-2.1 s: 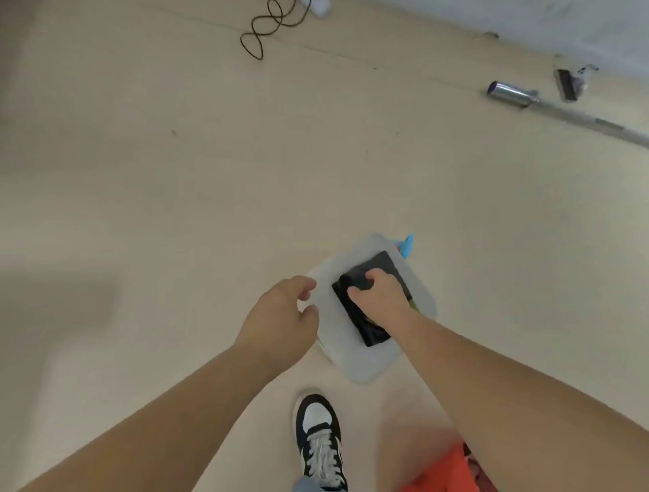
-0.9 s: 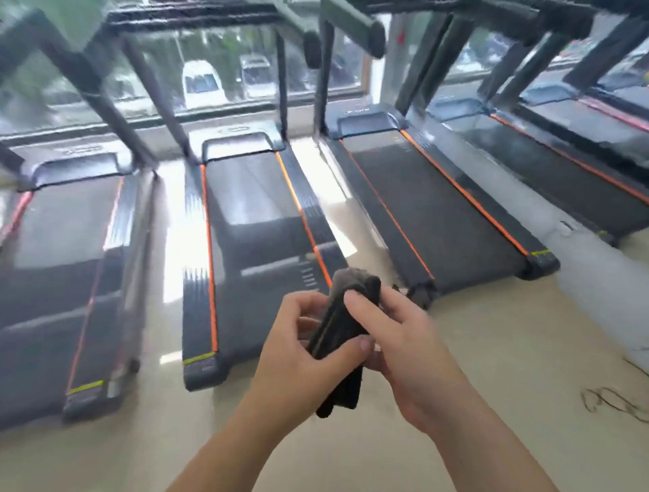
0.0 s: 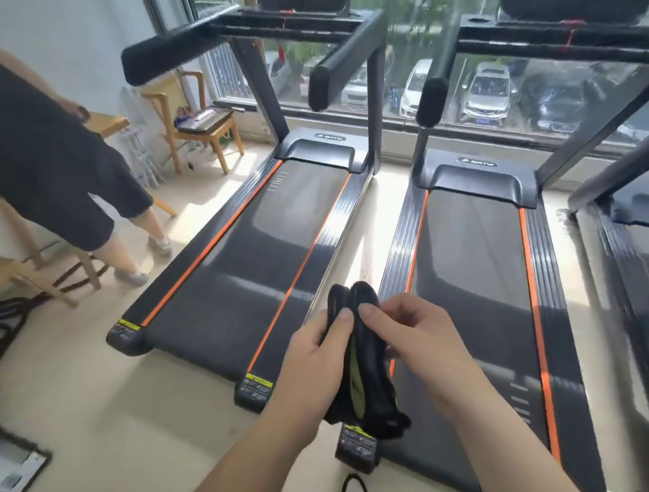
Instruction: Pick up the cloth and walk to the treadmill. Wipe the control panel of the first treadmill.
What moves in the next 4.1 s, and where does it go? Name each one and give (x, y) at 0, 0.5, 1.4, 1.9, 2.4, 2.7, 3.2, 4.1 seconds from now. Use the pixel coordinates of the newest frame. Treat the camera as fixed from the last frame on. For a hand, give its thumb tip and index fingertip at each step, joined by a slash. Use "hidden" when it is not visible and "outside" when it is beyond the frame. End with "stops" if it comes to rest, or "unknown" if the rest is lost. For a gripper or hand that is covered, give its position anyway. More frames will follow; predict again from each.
dark gray and green cloth: (362, 365) (241, 248) (253, 86) (236, 5) outside outside outside outside
left hand: (349, 310)/(368, 321) (246, 232)/(252, 222) (244, 70)/(249, 60) outside/(232, 14) outside outside outside outside
right hand: (362, 306)/(371, 322) (251, 193)/(246, 221) (265, 71)/(261, 76) outside outside outside outside outside

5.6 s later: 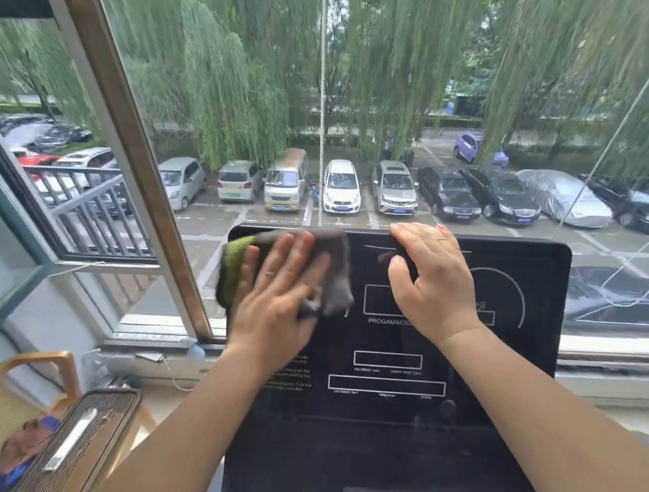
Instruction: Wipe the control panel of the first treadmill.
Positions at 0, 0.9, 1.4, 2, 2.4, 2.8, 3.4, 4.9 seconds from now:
dark gray and green cloth: (287, 272) (293, 256) (368, 249) (415, 272) (417, 255) (426, 266) (473, 285) (522, 346)
left hand: (308, 302)/(316, 250) (323, 287)/(329, 233) (402, 275)/(399, 221) (453, 301)/(439, 244) (441, 288)/(444, 230) (434, 295)/(457, 247) (504, 330)/(522, 275) (511, 383)/(561, 357)
right hand: (400, 258)/(393, 230) (490, 251)/(492, 232) (513, 260)/(494, 235) (533, 258)/(500, 233) (530, 256)/(499, 233) (533, 255)/(500, 233) (565, 223)/(501, 236) (605, 236)/(544, 237)

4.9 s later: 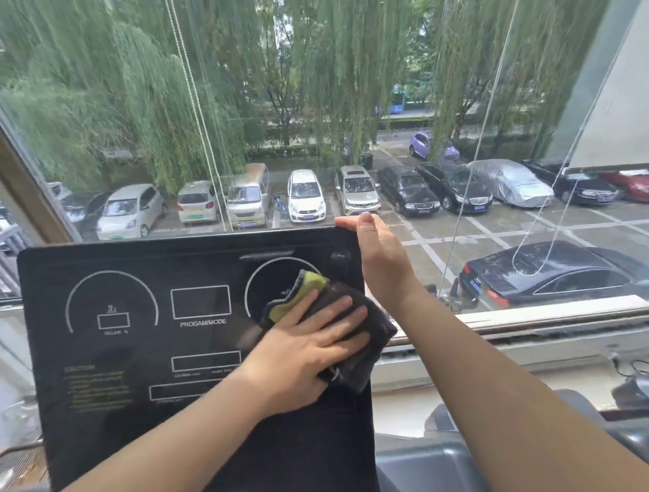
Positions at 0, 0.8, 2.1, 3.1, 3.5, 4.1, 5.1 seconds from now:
dark gray and green cloth: (333, 327) (258, 251) (172, 347) (82, 362) (37, 270) (53, 358) (131, 381)
left hand: (324, 364)/(363, 331) (284, 281)/(281, 228) (158, 385)/(194, 341) (111, 397)/(96, 331) (65, 297)/(66, 243) (74, 390)/(77, 332) (168, 415)/(147, 355)
right hand: (366, 214)/(334, 222) (364, 219)/(338, 220) (198, 256)/(210, 234) (124, 259)/(145, 236) (126, 260)/(141, 236) (125, 262)/(140, 236) (272, 285)/(299, 244)

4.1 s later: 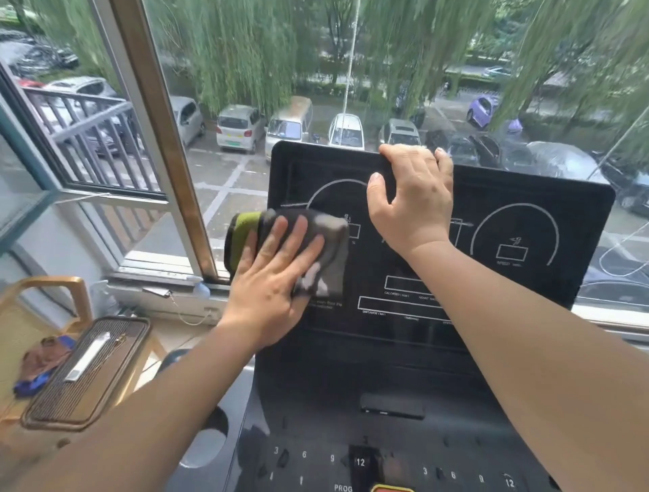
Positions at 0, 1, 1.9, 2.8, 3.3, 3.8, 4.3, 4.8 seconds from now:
dark gray and green cloth: (291, 252) (337, 288) (413, 314) (536, 283) (517, 268) (503, 342) (496, 371) (375, 365)
left hand: (305, 285)/(315, 233) (360, 324)/(357, 269) (412, 351)/(434, 301) (543, 325)/(577, 276) (536, 305)/(547, 255) (499, 379)/(532, 348) (485, 397)/(510, 377) (376, 380)/(368, 346)
right hand: (380, 175)/(386, 150) (529, 230)/(562, 194) (577, 306)/(540, 299) (557, 311)/(533, 305) (572, 316)/(542, 312) (558, 314)/(533, 307) (583, 314)/(538, 308) (549, 351)/(534, 341)

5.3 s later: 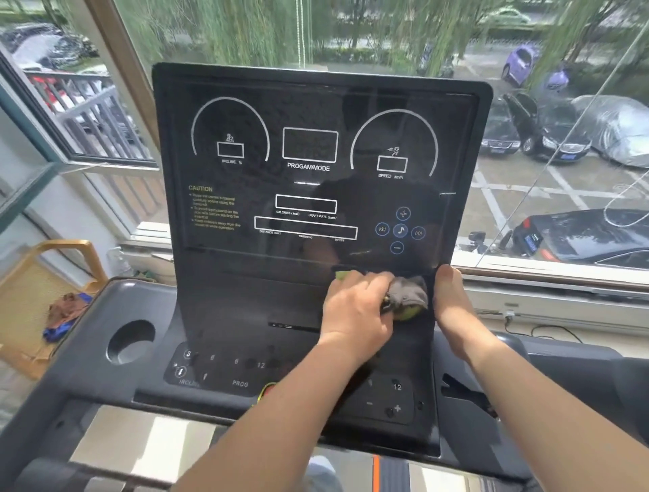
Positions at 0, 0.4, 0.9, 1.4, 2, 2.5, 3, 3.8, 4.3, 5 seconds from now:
dark gray and green cloth: (388, 294) (231, 272) (349, 289) (284, 279) (378, 304) (291, 300) (372, 319) (284, 306) (163, 249) (181, 317)
left hand: (384, 314)/(388, 284) (225, 282)/(223, 258) (351, 309)/(350, 285) (276, 291)/(275, 267) (353, 324)/(377, 300) (274, 313)/(295, 297) (359, 333)/(367, 331) (269, 321)/(294, 300) (149, 252)/(153, 229) (164, 325)/(189, 302)
right hand: (447, 264)/(437, 269) (448, 265)/(446, 265) (448, 265)/(445, 263) (448, 266)/(443, 263) (440, 272)/(421, 280) (426, 300)/(445, 292) (434, 316)/(434, 310) (315, 314)/(307, 289) (279, 288)/(269, 278) (241, 314)/(226, 309)

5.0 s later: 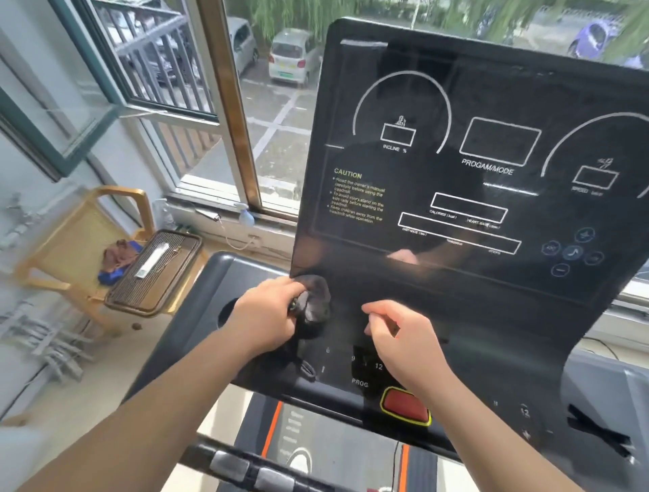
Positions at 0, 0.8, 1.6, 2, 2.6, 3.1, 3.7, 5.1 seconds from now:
dark gray and green cloth: (300, 306) (318, 335) (438, 382) (526, 426) (515, 385) (550, 424) (538, 402) (405, 376)
left hand: (288, 314)/(304, 290) (334, 351)/(323, 337) (435, 393)/(450, 374) (512, 429)/(535, 414) (518, 443)/(542, 415) (554, 482)/(583, 466) (539, 445)/(571, 423) (385, 384)/(424, 367)
right hand: (376, 317)/(361, 310) (463, 381)/(450, 364) (567, 414)/(555, 394) (575, 424)/(561, 388) (592, 422)/(565, 388) (597, 442)/(578, 381) (599, 437)/(575, 378) (489, 407)/(473, 392)

